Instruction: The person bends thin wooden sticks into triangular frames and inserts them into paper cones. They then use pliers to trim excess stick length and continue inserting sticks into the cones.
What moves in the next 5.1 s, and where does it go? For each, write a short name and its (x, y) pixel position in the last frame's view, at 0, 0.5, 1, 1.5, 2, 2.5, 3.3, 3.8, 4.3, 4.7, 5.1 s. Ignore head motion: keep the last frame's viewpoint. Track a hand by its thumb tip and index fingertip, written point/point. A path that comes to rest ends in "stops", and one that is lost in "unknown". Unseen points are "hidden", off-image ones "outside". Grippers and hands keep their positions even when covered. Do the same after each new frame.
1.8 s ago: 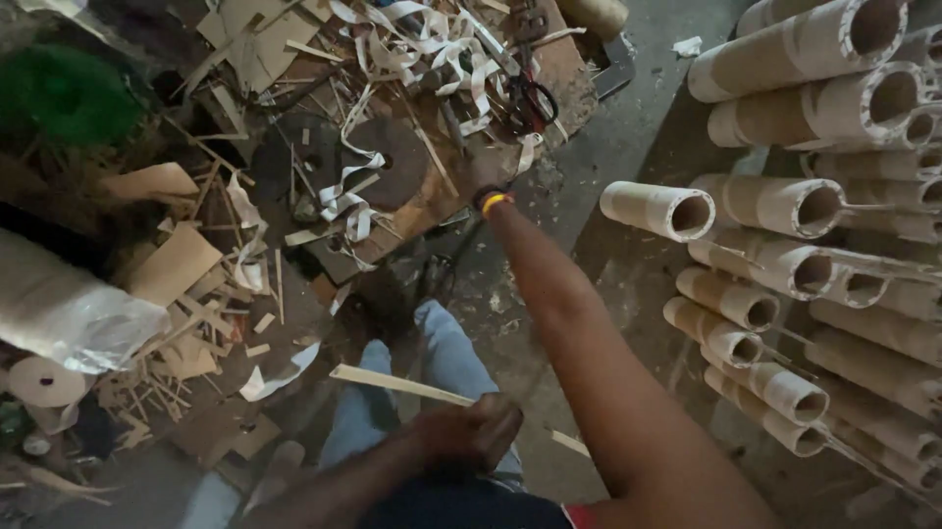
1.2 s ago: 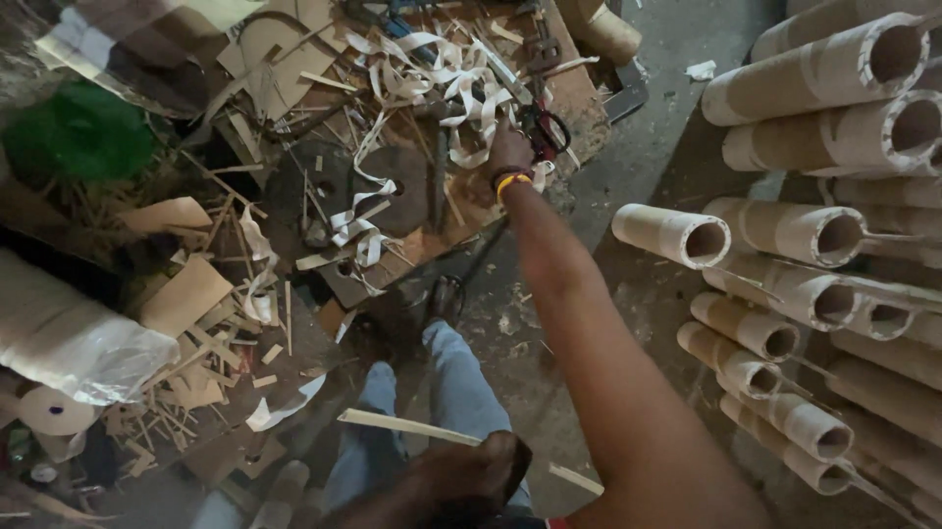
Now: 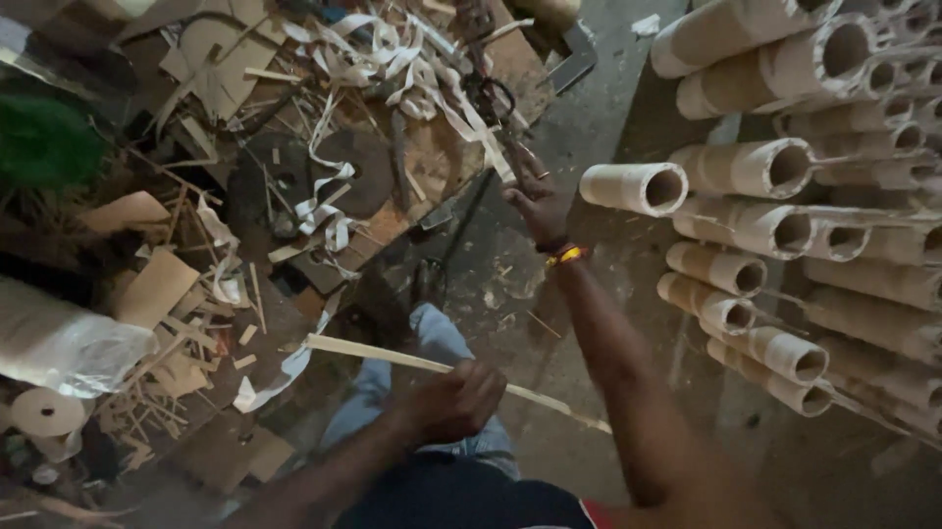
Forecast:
thin wooden sticks: (508, 388) (486, 388) (537, 432) (570, 498) outside outside outside outside outside outside outside
metal pliers: (518, 154) (464, 137) outside (447, 442) hidden hidden (466, 436) (444, 458) (441, 492) (443, 468) (474, 406)
left hand: (485, 404)/(488, 386) (481, 406)/(492, 386) (469, 407)/(476, 395) (497, 461)/(500, 452) outside/(487, 524) outside outside/(462, 518) outside outside outside outside
right hand: (506, 189)/(505, 162) (450, 154)/(427, 101) outside/(620, 521) (428, 444)/(442, 409) (421, 454)/(446, 423) (402, 381)/(440, 369) (405, 426)/(419, 393) (414, 455)/(410, 421) (403, 479)/(406, 447) (379, 450)/(382, 429) (370, 398)/(370, 387)

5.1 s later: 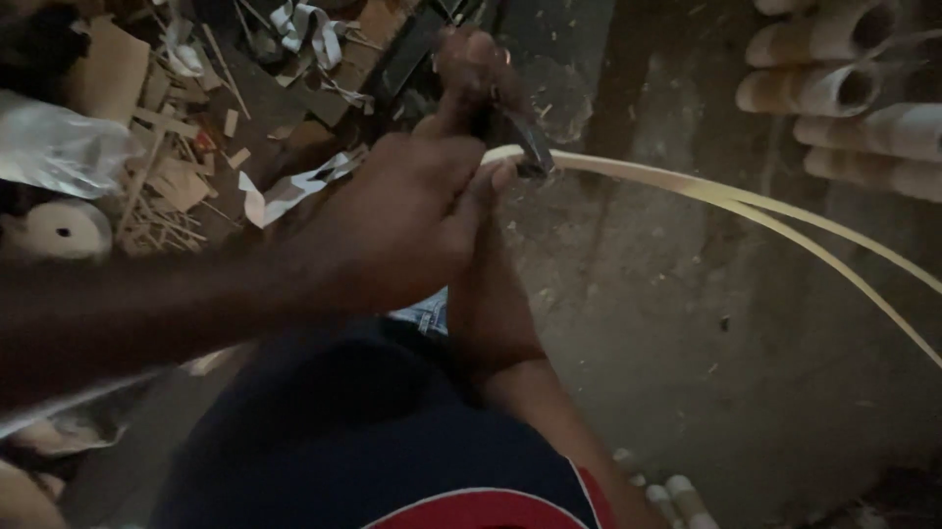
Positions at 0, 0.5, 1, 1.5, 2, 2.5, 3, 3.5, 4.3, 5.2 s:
thin wooden sticks: (564, 160) (697, 19) outside outside outside (619, 11) (524, 116) (524, 54) outside outside
metal pliers: (525, 140) outside outside outside outside (742, 139) (580, 29) outside outside outside
left hand: (498, 181)/(470, 214) (640, 33)/(644, 17) outside outside outside outside/(527, 21) (505, 179)/(498, 160) (486, 164)/(488, 154) (485, 239)/(482, 230) (500, 237)/(497, 239)
right hand: (402, 142)/(401, 135) (550, 316)/(549, 315) (593, 294)/(592, 279) (592, 239)/(588, 220) outside (651, 179)/(644, 150) (551, 105)/(522, 97) (543, 50)/(531, 49) outside outside

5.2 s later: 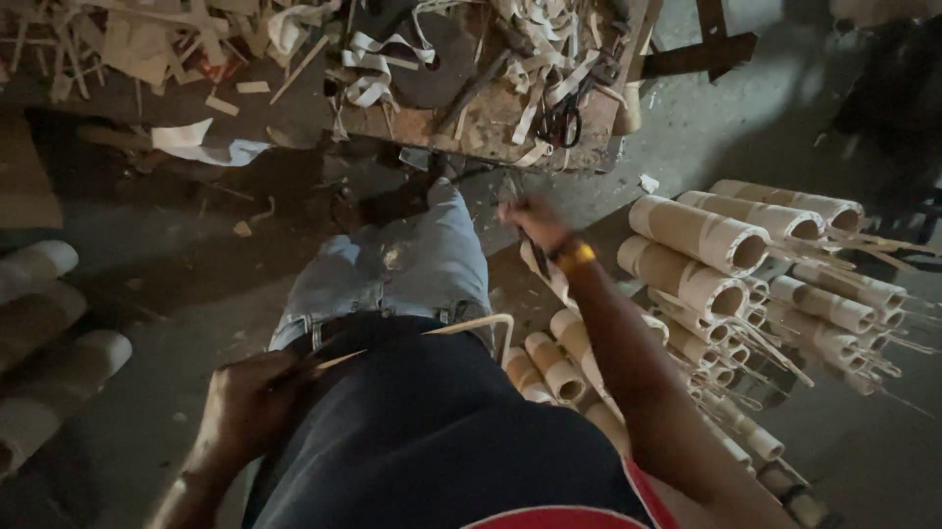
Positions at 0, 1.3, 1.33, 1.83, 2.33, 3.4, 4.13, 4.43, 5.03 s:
thin wooden sticks: (500, 319) (504, 302) (504, 302) (504, 302) (504, 302) (510, 295) hidden hidden hidden
metal pliers: (527, 232) (485, 122) stops
white cloth strip: (530, 112) (625, 109) (629, 108) (517, 77) (411, 39) (228, 309) hidden hidden hidden
left hand: (312, 372)/(308, 367) (332, 303)/(321, 286) (345, 292)/(333, 260) (473, 143)/(474, 152) (297, 162)/(307, 171) (326, 333)/(326, 326) (315, 267)/(312, 264) unknown
right hand: (503, 209)/(501, 209) (675, 114)/(690, 88) (675, 115)/(686, 86) (584, 43)/outside outside outside outside outside (475, 147)/(476, 152)

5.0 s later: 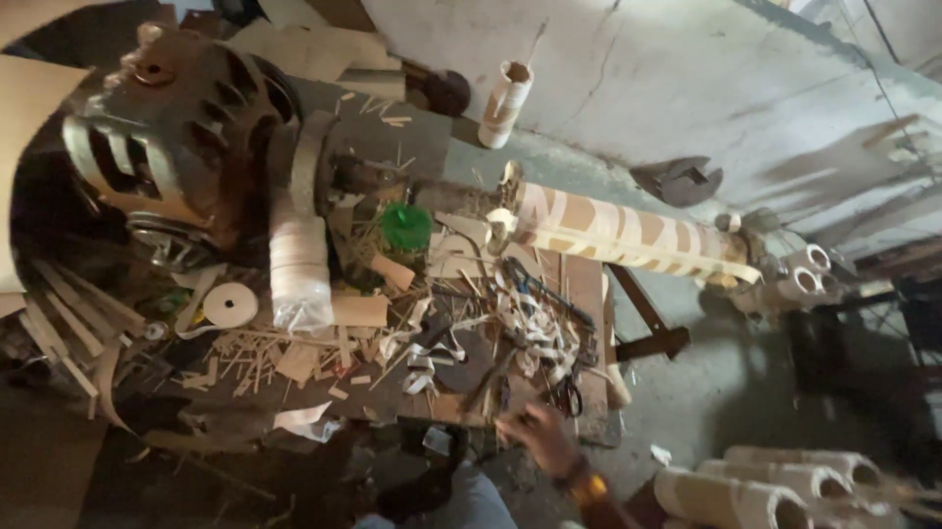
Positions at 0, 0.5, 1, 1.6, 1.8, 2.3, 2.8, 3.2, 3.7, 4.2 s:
left hand: (367, 498)/(362, 499) outside outside outside outside outside outside outside outside outside
right hand: (507, 423)/(508, 428) outside/(579, 528) outside outside outside outside outside outside outside outside

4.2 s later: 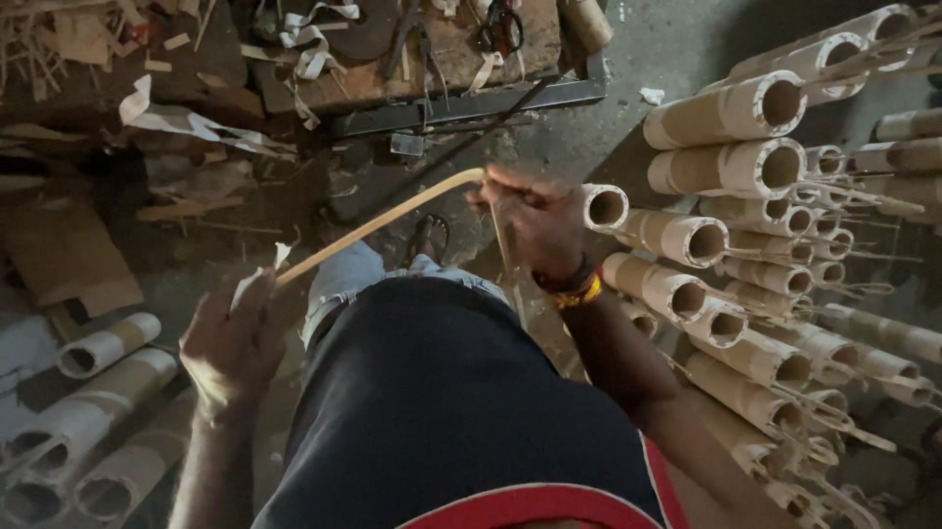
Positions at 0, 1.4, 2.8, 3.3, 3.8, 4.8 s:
thin wooden sticks: (477, 175) (452, 168) (468, 185) (460, 184) (457, 185) (348, 235)
white cloth strip: (268, 267) (259, 283) (277, 290) (271, 292) (271, 290) (253, 281)
left hand: (273, 289)/(266, 272) (257, 297)/(264, 259) (290, 289)/(276, 278) (285, 292)/(274, 278) (290, 288)/(275, 275) (288, 274)/(276, 265)
right hand: (491, 189)/(485, 168) (479, 171)/(450, 157) (477, 186)/(461, 165) (472, 177)/(460, 170) (468, 179)/(460, 178) (375, 223)/(358, 227)

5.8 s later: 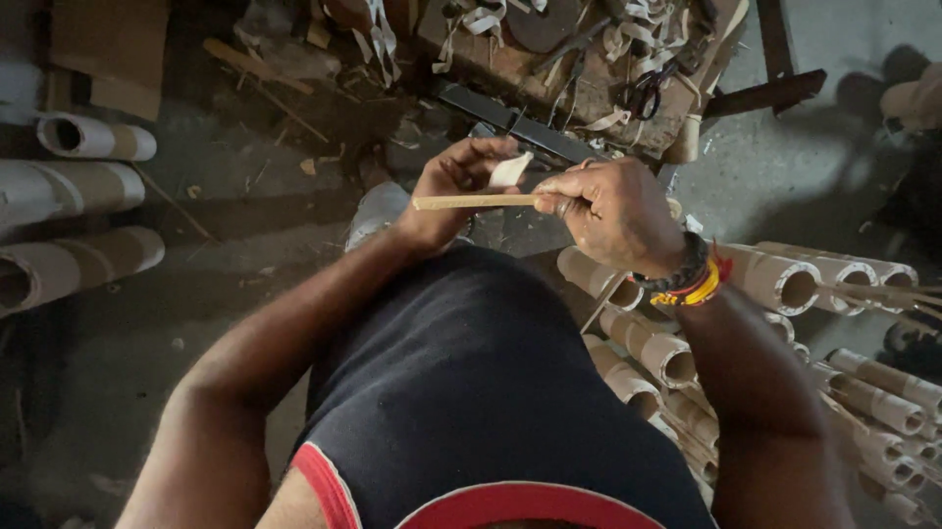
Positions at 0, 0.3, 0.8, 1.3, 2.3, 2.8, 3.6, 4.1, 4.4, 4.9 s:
white cloth strip: (509, 170) (514, 185) (501, 178) (518, 179) (522, 189) (519, 191) (522, 195) (517, 209) stops
left hand: (505, 182)/(511, 146) (526, 199)/(517, 135) (509, 193)/(506, 166) (517, 199)/(519, 180) (520, 215)/(519, 201) (509, 211)/(510, 190) (515, 222)/(523, 200) stops
right hand: (554, 195)/(536, 191) (548, 194)/(535, 179) (545, 193)/(531, 162) (545, 196)/(536, 155) (540, 191)/(532, 184) (540, 192)/(536, 189) (540, 200)/(548, 195) (540, 204)/(530, 198) (557, 215)/(546, 207) (531, 207)/(532, 192)

